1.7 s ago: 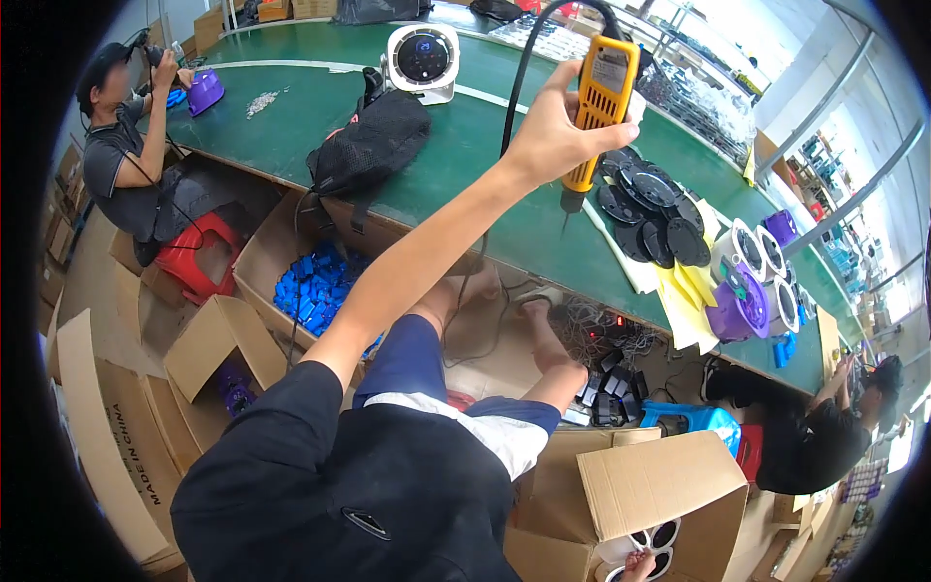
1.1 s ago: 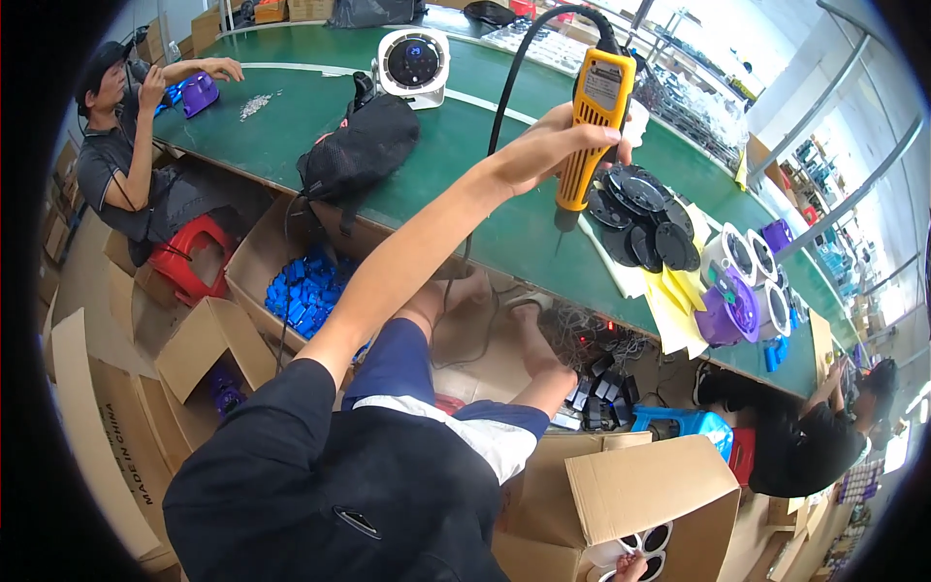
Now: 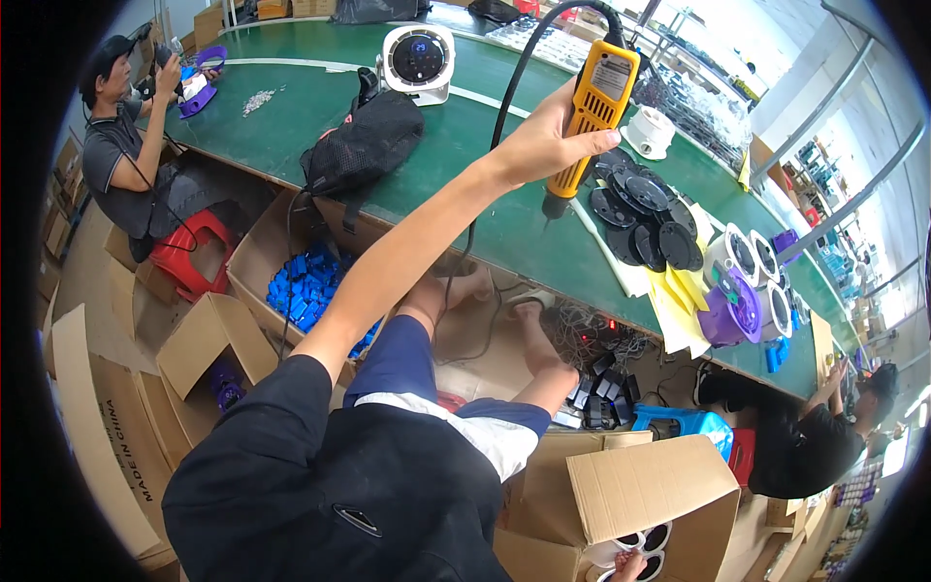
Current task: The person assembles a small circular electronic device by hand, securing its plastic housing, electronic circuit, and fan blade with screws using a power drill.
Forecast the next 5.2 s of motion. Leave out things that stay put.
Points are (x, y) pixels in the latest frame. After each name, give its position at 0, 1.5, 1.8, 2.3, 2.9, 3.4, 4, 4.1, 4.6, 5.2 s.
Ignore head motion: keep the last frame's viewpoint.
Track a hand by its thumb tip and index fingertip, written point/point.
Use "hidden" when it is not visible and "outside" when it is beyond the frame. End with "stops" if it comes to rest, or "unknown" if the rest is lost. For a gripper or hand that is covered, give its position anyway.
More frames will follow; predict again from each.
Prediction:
yellow electric screwdriver: (594, 116) (594, 91) stops
white round device housing: (607, 553) (649, 552) (726, 572) (458, 416) (340, 317) (382, 243) (418, 185) (419, 191) (469, 184) (450, 165)
black round cover: hidden (661, 543) (727, 569) (454, 414) (315, 306) (382, 243) (416, 177) (414, 177) (466, 173) (450, 156)
white plastic pry stick: (596, 239) (596, 239) (596, 239) (596, 239) (596, 239) (604, 237) (618, 217) (620, 219) (589, 229) (590, 221)
left hand: (618, 139)/(615, 112) (525, 203)/(517, 139) (485, 375)/(506, 358) (423, 390)/(458, 368) (291, 302)/(327, 283) (335, 238)/(352, 230) (374, 157)/(395, 169) (381, 159)/(394, 167) (433, 153)/(441, 132) (410, 159)/(414, 132)
right hand: (639, 548)/(630, 555) outside outside (501, 448)/(498, 468) (503, 323)/(497, 325) (634, 280)/(633, 264) (594, 265)/(604, 258) (593, 261)/(602, 255) (565, 307)/(573, 286) (590, 277)/(588, 270)

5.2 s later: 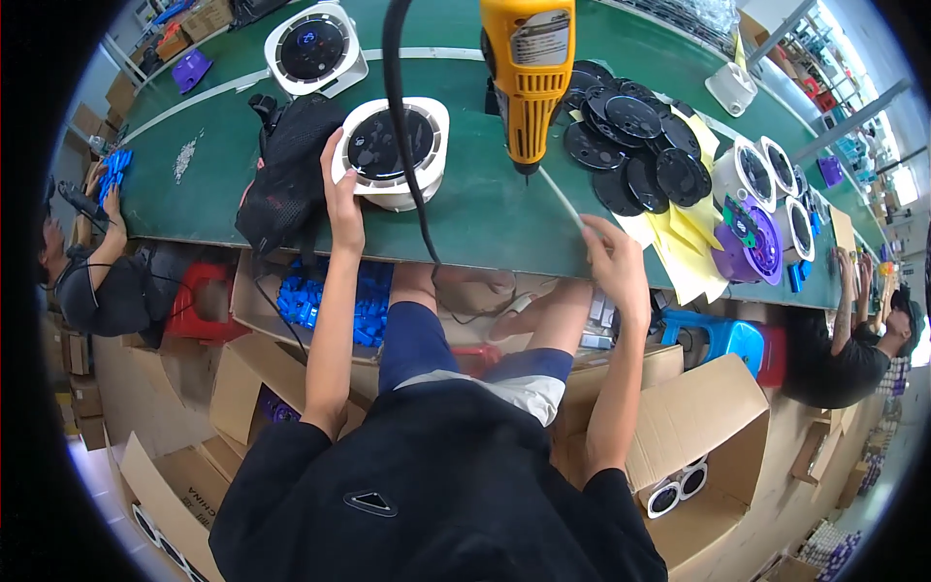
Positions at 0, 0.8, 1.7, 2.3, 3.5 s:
white round device housing: (393, 153) (496, 175) (554, 180) (536, 178) (535, 179)
black round cover: (390, 143) (490, 162) (550, 176) (531, 173) (537, 171)
white plastic pry stick: (567, 205) (586, 218) (604, 220) (586, 228) (598, 206)
left hand: (346, 168)/(340, 132) (497, 192)/(509, 135) (525, 204)/(561, 151) (519, 204)/(560, 169) (531, 204)/(567, 167)
right hand: (585, 235)/(583, 223) (635, 250)/(616, 224) (642, 256)/(628, 223) (624, 294)/(606, 233) (645, 257)/(614, 203)

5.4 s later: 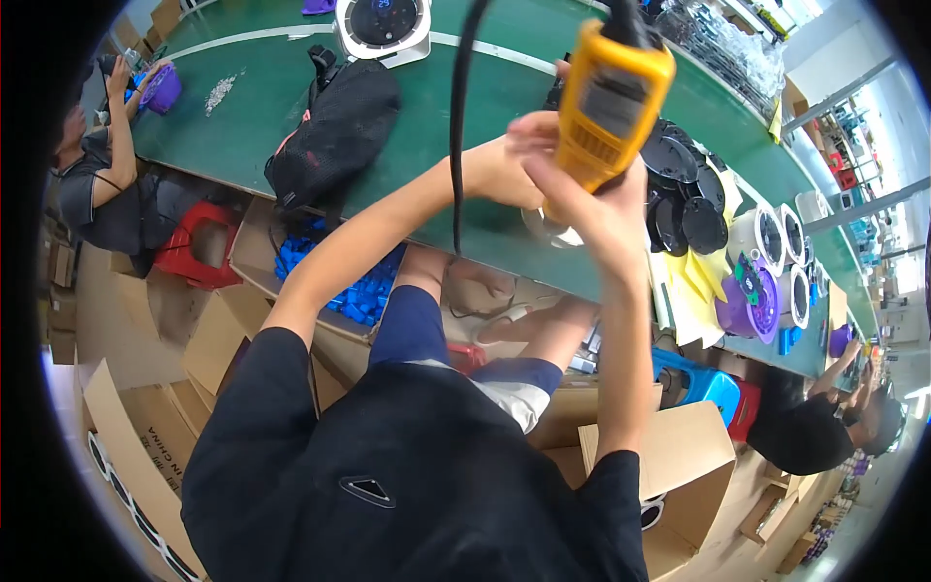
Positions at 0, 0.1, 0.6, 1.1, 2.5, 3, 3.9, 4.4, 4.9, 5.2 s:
yellow electric screwdriver: (604, 116) (606, 96) (710, 138) (681, 222) (594, 51) (530, 38) (640, 61) (562, 68) (563, 72) (550, 65)
white round device housing: (553, 204) (541, 179) (482, 158) (470, 158) (492, 150) (491, 151) (503, 154) (508, 162) stops
green circuit board with display: hidden hidden (486, 152) (477, 148) (490, 146) (492, 147) (503, 146) stops
left hand: (560, 215)/(591, 178) (542, 199)/(557, 152) (491, 219)/(474, 145) (570, 299)/(590, 233) (493, 195)/(506, 141) (493, 192)/(504, 140) (507, 197)/(485, 107) (516, 218)/(504, 134) stops
right hand: (529, 154)/(556, 85) (530, 140)/(550, 89) (690, 147)/(701, 90) (705, 281)/(670, 149) (627, 1)/(577, 5) outside/(514, 5) outside outside outside/(573, 17) outside/(575, 27)

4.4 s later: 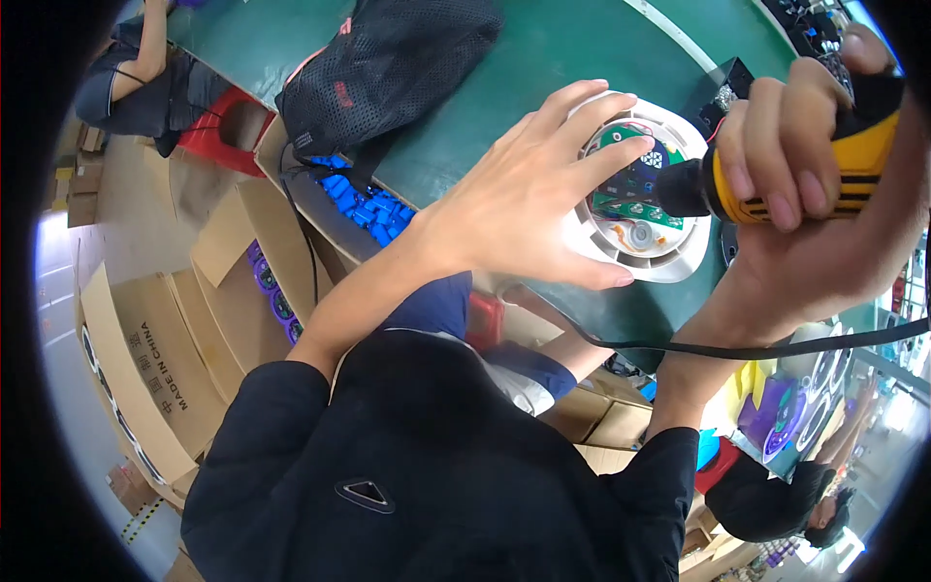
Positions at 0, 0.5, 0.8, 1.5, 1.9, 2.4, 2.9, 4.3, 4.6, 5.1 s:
yellow electric screwdriver: (815, 172) (811, 173) (812, 163) (911, 176) (917, 283) (869, 368) (847, 353) stops
white round device housing: (633, 189) (632, 189) (629, 188) (636, 184) (635, 188) (630, 182) (622, 182) (612, 204) stops
green circuit board with display: (637, 175) (638, 177) (634, 171) (642, 173) (642, 174) (652, 169) (644, 162) (686, 173) (688, 179) (688, 181)
left hand: (610, 262)/(643, 149) (613, 260)/(651, 143) (612, 259)/(645, 144) (592, 200)/(594, 180) (612, 175)/(614, 155) (607, 180)/(625, 119) (586, 171)/(616, 108) (644, 129)/(662, 131) (643, 151)/(649, 152) (643, 151)/(666, 145)

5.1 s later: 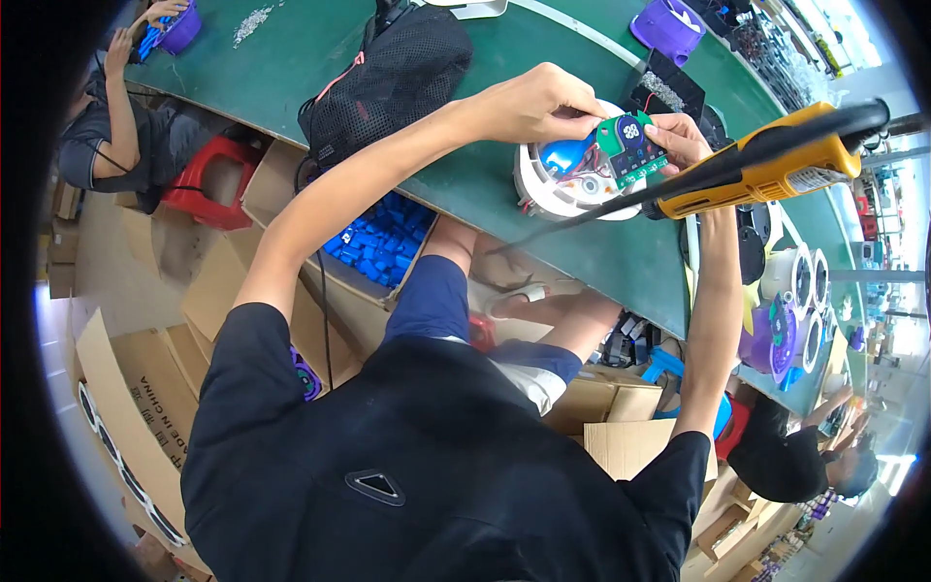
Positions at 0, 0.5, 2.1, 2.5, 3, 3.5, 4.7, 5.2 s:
green circuit board with display: (630, 147) (636, 149) (630, 143) (634, 148) (642, 150) (650, 154) (646, 154) (640, 159)
blue battery pack: (564, 154) (564, 154) (560, 152) (570, 160) (572, 143) (580, 142) (565, 147) (560, 146)
left hand: (590, 127)/(605, 120) (601, 130)/(599, 130) (601, 126)/(595, 121) (595, 115)/(585, 114) (607, 120)/(599, 114) (619, 133)/(616, 125) (609, 131)/(592, 128) (595, 137)/(587, 123)
right hand: (637, 126)/(638, 137) (643, 127)/(640, 121) (681, 124)/(677, 120) (663, 132)/(665, 132) (670, 147)/(672, 119) (683, 161)/(681, 125) (668, 148)/(678, 118) (683, 165)/(676, 131)

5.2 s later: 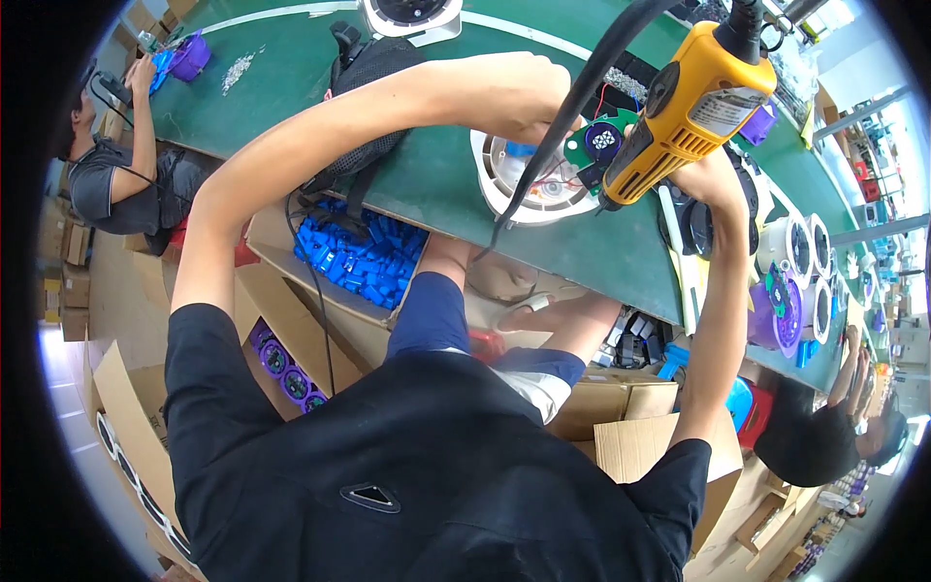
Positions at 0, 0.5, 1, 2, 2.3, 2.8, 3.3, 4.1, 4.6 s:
yellow electric screwdriver: (687, 116) (687, 116) (687, 116) (687, 116) (687, 116) (687, 116) (687, 116) (677, 100) (784, 234)
white round device housing: (535, 166) (535, 166) (535, 166) (535, 166) (535, 166) (535, 166) (535, 166) (535, 166) (579, 124)
green circuit board with display: (601, 148) (603, 146) (609, 146) (610, 139) (603, 134) (631, 126) (628, 115) (579, 111) (590, 101)
blue battery pack: (519, 148) (515, 147) (519, 146) (529, 142) (528, 139) (532, 128) (477, 68) hidden hidden
left hand: (553, 134)/(545, 123) (562, 131)/(552, 120) (550, 140)/(554, 127) (565, 130)/(568, 124) (565, 130)/(549, 122) (545, 98)/(544, 95) outside (416, 274)/(416, 272) (573, 147)/(594, 123)
right hand: (643, 147)/(631, 115) (648, 148)/(633, 108) (640, 133)/(636, 109) (637, 121)/(635, 106) (627, 126)/(631, 106) (664, 127)/(659, 114) (650, 118)/(648, 106) (654, 178)/(657, 68) (733, 210)/(770, 165)

